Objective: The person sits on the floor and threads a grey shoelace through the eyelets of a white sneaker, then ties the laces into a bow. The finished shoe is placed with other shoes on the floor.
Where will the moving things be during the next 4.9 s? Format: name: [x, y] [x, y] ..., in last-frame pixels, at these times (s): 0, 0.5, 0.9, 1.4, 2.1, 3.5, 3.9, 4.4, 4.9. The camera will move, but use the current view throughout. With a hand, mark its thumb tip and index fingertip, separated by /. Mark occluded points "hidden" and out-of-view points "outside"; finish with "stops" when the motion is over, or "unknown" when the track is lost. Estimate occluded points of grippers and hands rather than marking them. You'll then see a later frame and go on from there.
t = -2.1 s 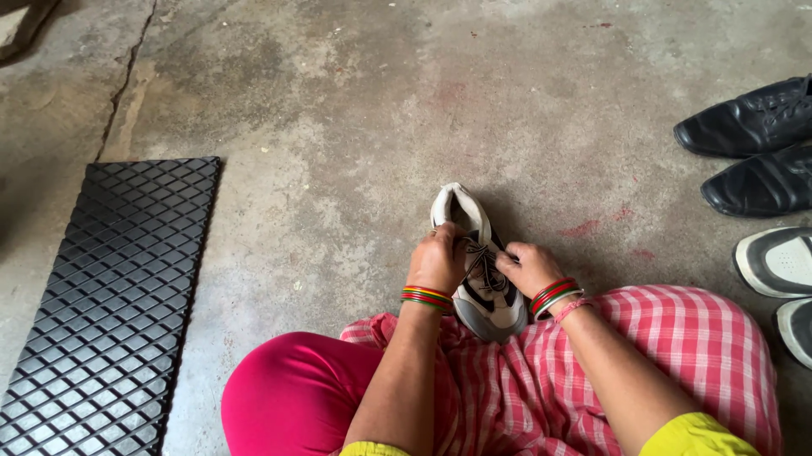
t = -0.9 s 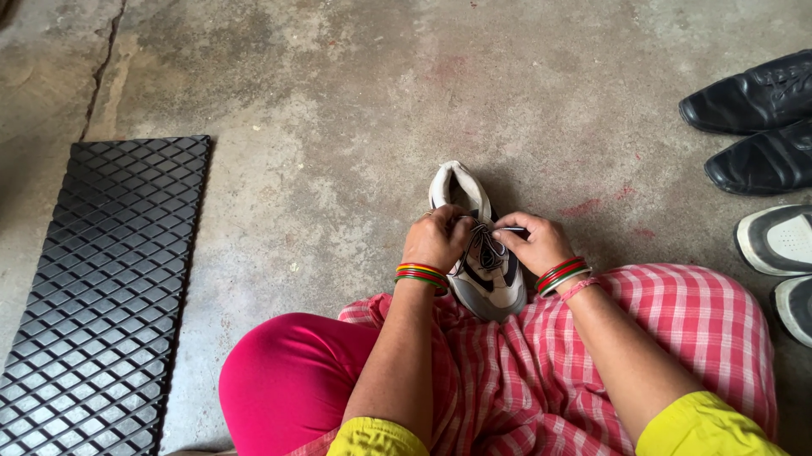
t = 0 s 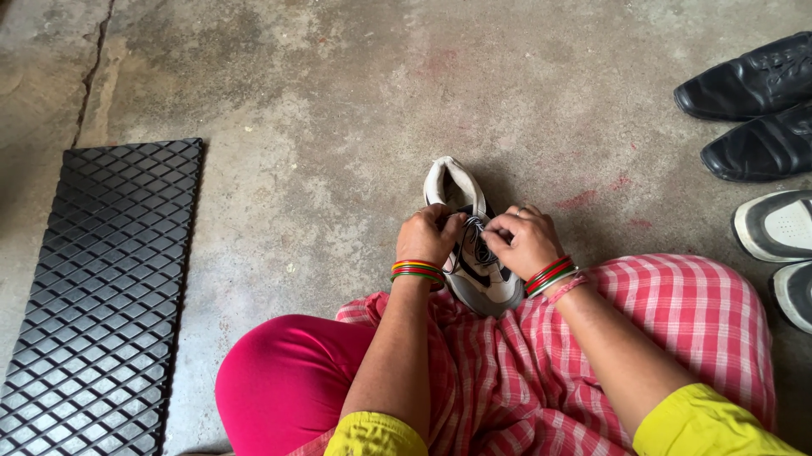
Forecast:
left hand: [461, 216]/[449, 213] [459, 220]/[452, 218] [456, 218]/[448, 217] [456, 220]/[449, 218] [454, 220]/[447, 219] [448, 222]/[437, 221] [453, 227]/[439, 221] [449, 229]/[444, 224] [445, 224]/[435, 217]
right hand: [486, 233]/[493, 230] [498, 223]/[495, 226] [496, 240]/[490, 238] [489, 237]/[492, 230] [517, 241]/[519, 231] [517, 228]/[510, 205] [458, 209]/[472, 203] [457, 172]/[456, 171] [483, 227]/[483, 214]

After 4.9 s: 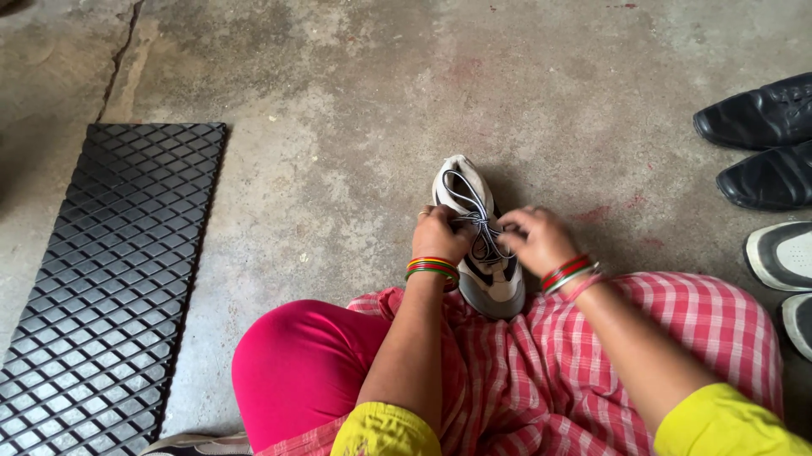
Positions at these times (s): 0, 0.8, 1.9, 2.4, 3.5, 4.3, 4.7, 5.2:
white and grey sneaker with striped laces: [480, 238] [480, 237] [480, 240] [483, 239] [480, 240] [743, 229] outside outside
left hand: [465, 228]/[456, 220] [471, 220]/[464, 211] [474, 227]/[466, 219] [463, 225]/[456, 220] [427, 210]/[438, 235] [698, 198]/[679, 184] outside outside
right hand: [503, 234]/[504, 221] [501, 229]/[500, 222] [495, 238]/[498, 230] [502, 231]/[505, 228] [525, 227]/[529, 216] [785, 286]/[772, 241] outside outside

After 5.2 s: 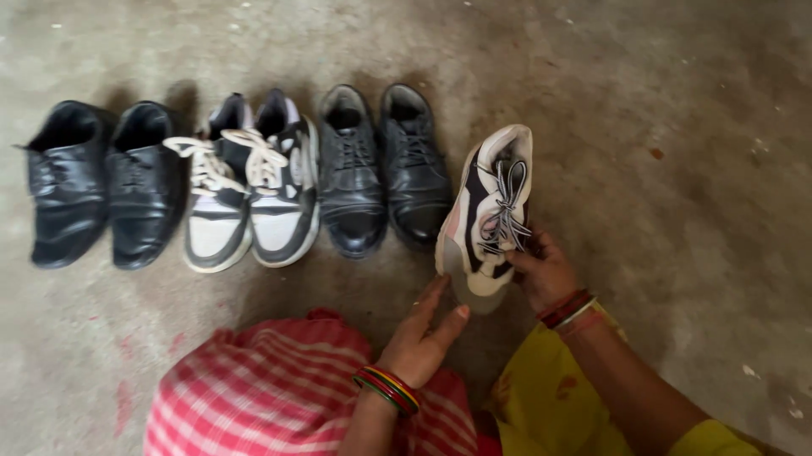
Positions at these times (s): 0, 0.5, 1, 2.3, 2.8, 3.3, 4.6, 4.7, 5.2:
left hand: [463, 308]/[443, 272] [448, 288]/[435, 262] [424, 282]/[415, 247] outside outside outside outside outside outside
right hand: [511, 254]/[514, 228] [510, 259]/[520, 235] [487, 241]/[494, 212] outside outside outside outside outside outside

